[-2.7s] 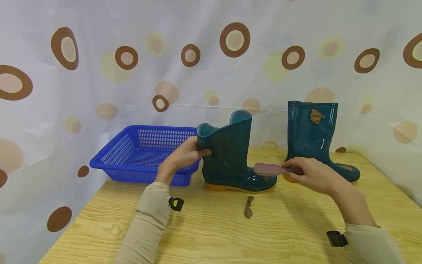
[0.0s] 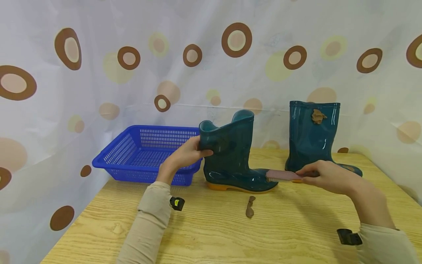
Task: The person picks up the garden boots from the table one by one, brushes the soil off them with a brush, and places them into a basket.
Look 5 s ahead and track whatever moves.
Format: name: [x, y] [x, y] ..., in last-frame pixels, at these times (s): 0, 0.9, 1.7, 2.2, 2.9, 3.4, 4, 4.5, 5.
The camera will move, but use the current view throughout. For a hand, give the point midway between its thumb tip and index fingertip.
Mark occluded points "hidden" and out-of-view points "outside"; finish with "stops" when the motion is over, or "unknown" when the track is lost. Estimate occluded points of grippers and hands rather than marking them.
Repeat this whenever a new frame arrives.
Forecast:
pink scrubbing brush: [288, 175] [283, 173] [290, 176] [284, 168] [289, 174] [290, 167] [286, 171] [293, 174] [288, 167]
right hand: [299, 177] [291, 173] [301, 176] [294, 169] [299, 176] [299, 170] [294, 173] [303, 176] [297, 169]

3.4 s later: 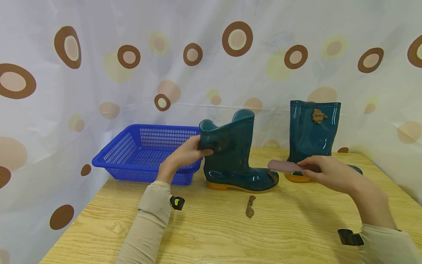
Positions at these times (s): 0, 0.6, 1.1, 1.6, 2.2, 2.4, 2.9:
pink scrubbing brush: [290, 167] [286, 171] [293, 174] [288, 167] [288, 173] [282, 163] [272, 151]
right hand: [300, 170] [295, 173] [303, 176] [297, 169] [295, 173] [291, 166] [282, 156]

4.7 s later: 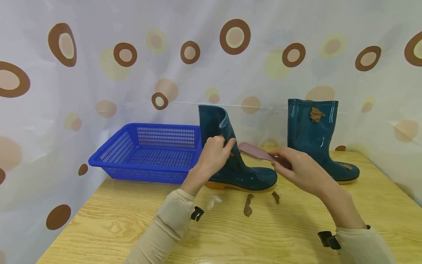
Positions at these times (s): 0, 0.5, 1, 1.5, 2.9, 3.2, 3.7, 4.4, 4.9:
teal rubber boot: [228, 155] [234, 157] [233, 152] [238, 155] [241, 164] stops
pink scrubbing brush: [262, 155] [265, 151] [266, 153] [262, 160] [278, 140] [280, 138] [277, 142] stops
left hand: [238, 145] [234, 141] [231, 129] [230, 128] [237, 134] stops
right hand: [273, 161] [276, 158] [278, 157] [276, 164] [289, 146] [291, 144] [287, 149] stops

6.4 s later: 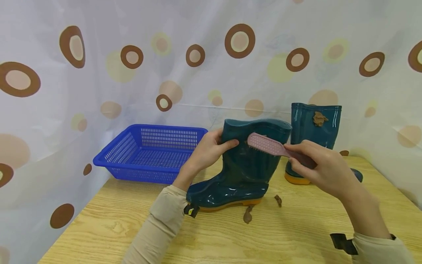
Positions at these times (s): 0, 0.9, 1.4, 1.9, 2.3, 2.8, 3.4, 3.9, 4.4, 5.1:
teal rubber boot: [243, 166] [244, 166] [244, 166] [244, 166] [244, 167] [244, 166] [244, 166] [244, 166] [244, 166] [259, 141]
pink scrubbing brush: [278, 149] [279, 160] [285, 143] [283, 153] [280, 159] [288, 144] [285, 157] [285, 153] [284, 155] [278, 183]
left hand: [241, 139] [241, 139] [241, 139] [241, 138] [241, 138] [241, 138] [241, 138] [241, 138] [241, 138] [251, 111]
right hand: [288, 154] [292, 164] [298, 153] [294, 159] [293, 163] [298, 151] [295, 163] [297, 160] [297, 160] [289, 180]

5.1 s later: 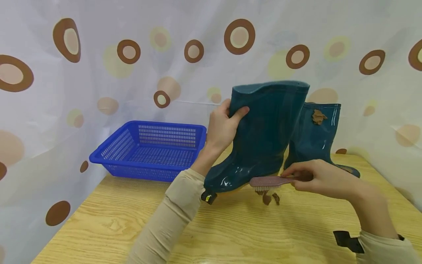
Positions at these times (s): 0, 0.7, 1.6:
teal rubber boot: [258, 139] [256, 136] [242, 109]
pink scrubbing brush: [277, 181] [270, 188] [275, 182]
left hand: [250, 109] [252, 102] [235, 77]
right hand: [288, 179] [280, 188] [284, 180]

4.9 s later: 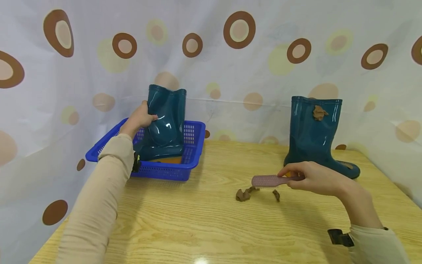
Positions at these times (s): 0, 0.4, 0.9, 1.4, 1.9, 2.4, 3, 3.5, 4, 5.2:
teal rubber boot: [162, 131] [165, 134] [171, 137] [174, 139] stops
pink scrubbing brush: [276, 180] [276, 180] [276, 181] [277, 180] [281, 176] [285, 174] [297, 169] [307, 166] [318, 163] [323, 161]
left hand: [160, 110] [166, 113] [173, 120] [177, 135] [195, 127] [223, 122] [258, 127] [273, 130] [285, 129] [299, 136]
right hand: [283, 179] [284, 179] [284, 179] [284, 179] [288, 175] [293, 174] [306, 171] [316, 167] [326, 165] [331, 165]

